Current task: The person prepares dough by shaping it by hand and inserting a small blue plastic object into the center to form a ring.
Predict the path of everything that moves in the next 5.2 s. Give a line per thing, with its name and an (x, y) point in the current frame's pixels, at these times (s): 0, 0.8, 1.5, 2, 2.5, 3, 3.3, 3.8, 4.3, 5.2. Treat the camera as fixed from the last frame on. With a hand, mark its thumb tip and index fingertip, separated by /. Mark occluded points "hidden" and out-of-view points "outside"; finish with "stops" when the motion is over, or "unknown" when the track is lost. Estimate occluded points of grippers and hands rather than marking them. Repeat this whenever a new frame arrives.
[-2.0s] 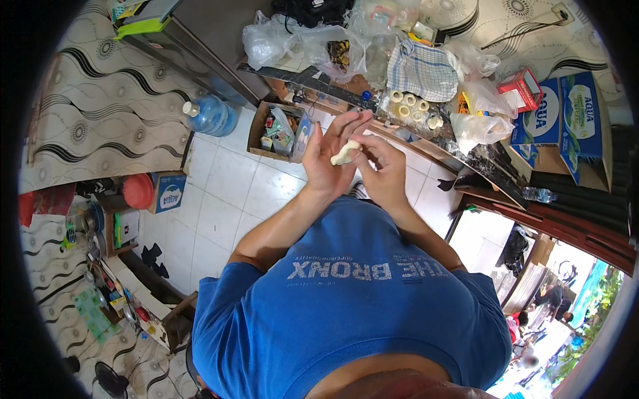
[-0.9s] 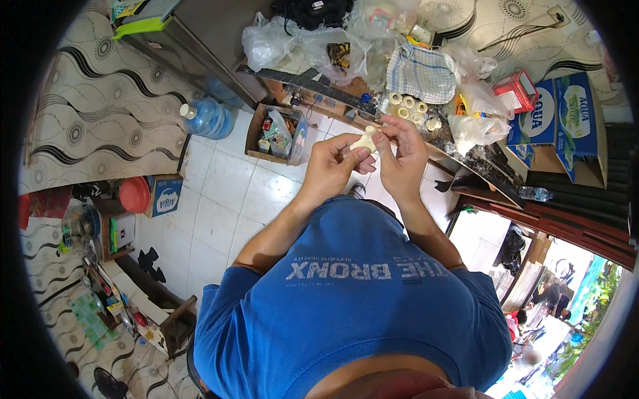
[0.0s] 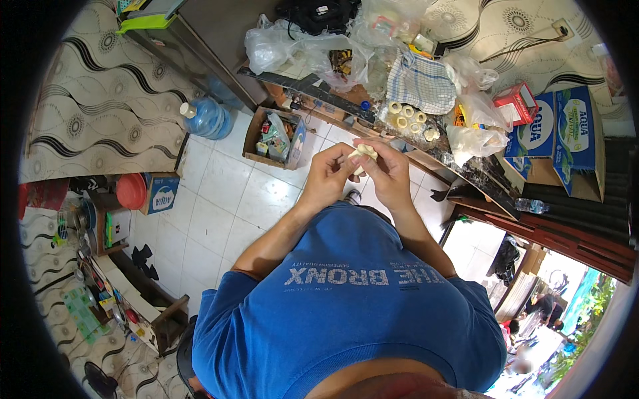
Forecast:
left hand: (358, 157)/(364, 160) (346, 154)/(359, 143) (345, 165)/(356, 150) (357, 160)/(360, 145) (360, 166)/(363, 150) (362, 174)/(361, 162) (357, 159)/(355, 145) (362, 170)/(358, 151) (358, 174)/(358, 161) (356, 154)/(361, 138)
right hand: (360, 157)/(356, 143) (358, 175)/(351, 160) (364, 166)/(369, 159) (370, 161)/(371, 151) (363, 171)/(374, 152) (363, 173)/(372, 155) (362, 173)/(369, 157) (362, 170)/(366, 151) (372, 163)/(354, 162) (357, 153)/(355, 148)

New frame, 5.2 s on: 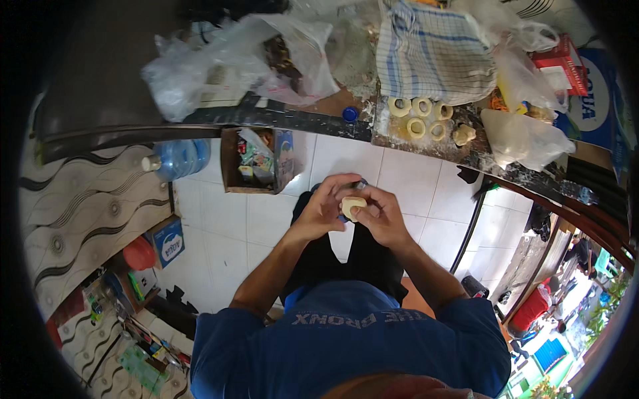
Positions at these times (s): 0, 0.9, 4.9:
left hand: (351, 229)/(353, 195) (336, 131)/(332, 124) (315, 83)/(299, 59)
right hand: (353, 216)/(348, 208) (518, 143)/(525, 136) unknown

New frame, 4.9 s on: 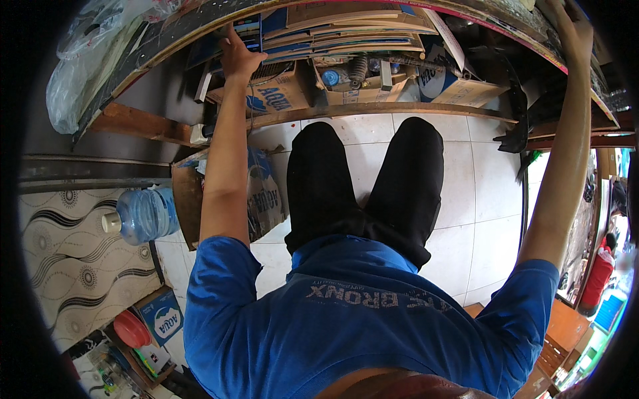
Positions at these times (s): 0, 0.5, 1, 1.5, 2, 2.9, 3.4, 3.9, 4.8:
left hand: (264, 53)/(229, 24) (263, 52)/(229, 23) (250, 45)/(226, 18) (247, 39)/(237, 27) (251, 79)/(239, 67) unknown

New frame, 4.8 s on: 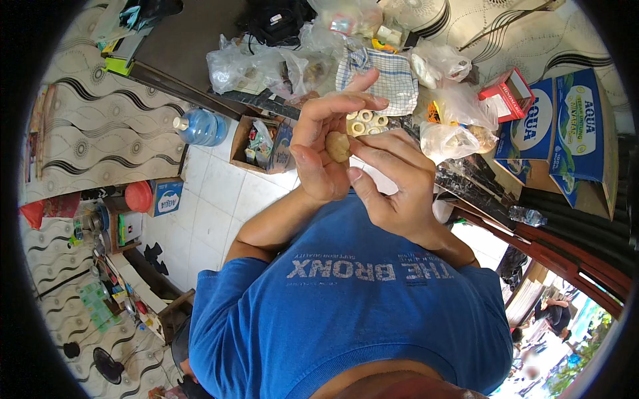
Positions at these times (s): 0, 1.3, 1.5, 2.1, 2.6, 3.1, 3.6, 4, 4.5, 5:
pale dough ball: (338, 147) (306, 136) (307, 137) (305, 139) (306, 137) (301, 136) (286, 132) (306, 131) stops
left hand: (279, 166)/(358, 106) (235, 115)/(318, 77) (237, 114)/(314, 74) (239, 144)/(322, 88) (242, 150)/(318, 88) (236, 179)/(292, 94) (214, 120)/(262, 68) (255, 83)/(322, 65) (248, 98)/(324, 72) (237, 114)/(319, 76)
right hand: (353, 165)/(356, 147) (319, 148)/(326, 137) (320, 151)/(326, 139) (324, 150)/(326, 143) (324, 143)/(328, 138) (316, 145)/(322, 139) (306, 155)/(306, 138) (319, 143)/(324, 130) (327, 138)/(329, 133) (329, 140)/(331, 135)

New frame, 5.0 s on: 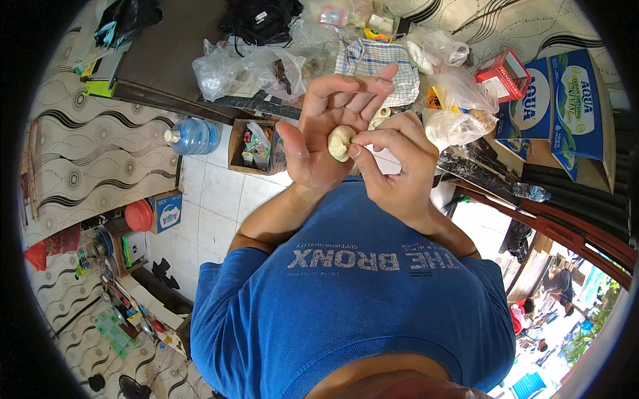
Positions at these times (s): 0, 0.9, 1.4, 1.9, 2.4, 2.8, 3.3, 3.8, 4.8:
pale dough ball: (340, 143) (337, 139) (342, 144) (343, 134) (351, 124) (343, 130) (345, 132) (342, 128) (339, 126)
left hand: (259, 132)/(350, 84) (283, 88)/(343, 70) (299, 84)/(381, 80) (305, 82)/(353, 80) (307, 87)/(355, 87) (298, 109)/(356, 107) (294, 126)/(359, 103) (290, 141)/(350, 92) (276, 97)/(319, 74)
right hand: (356, 148)/(359, 143) (352, 154)/(358, 141) (354, 153)/(362, 143) (355, 145)/(363, 129) (361, 137)/(368, 123) (359, 144)/(365, 133) (356, 143)/(360, 135) (356, 142)/(357, 131) (349, 136)/(352, 125)

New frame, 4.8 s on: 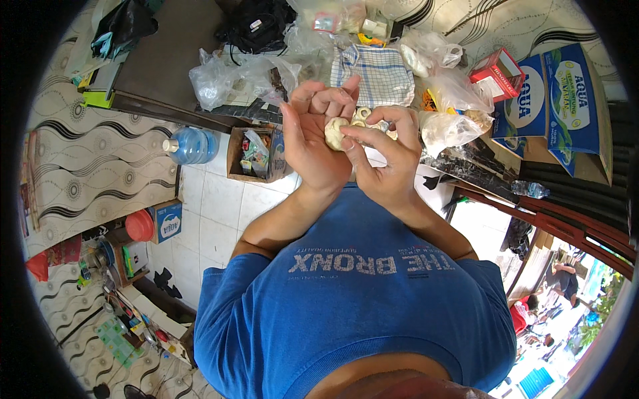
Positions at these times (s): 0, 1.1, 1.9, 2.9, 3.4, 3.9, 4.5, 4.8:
pale dough ball: (337, 134) (334, 141) (339, 139) (340, 139) (334, 141) (334, 137) (326, 146) (329, 160)
left hand: (274, 106)/(316, 83) (267, 129)/(317, 99) (295, 98)/(343, 93) (291, 104)/(359, 100) (274, 139)/(361, 101) (316, 181)/(343, 89) (293, 188)/(322, 112) (292, 233)/(308, 154)
right hand: (347, 143)/(350, 133) (345, 148)/(351, 139) (356, 147)/(355, 137) (357, 144)/(361, 136) (344, 149)/(348, 141) (338, 149)/(341, 136) (341, 156)/(342, 145) (332, 168)/(336, 153)

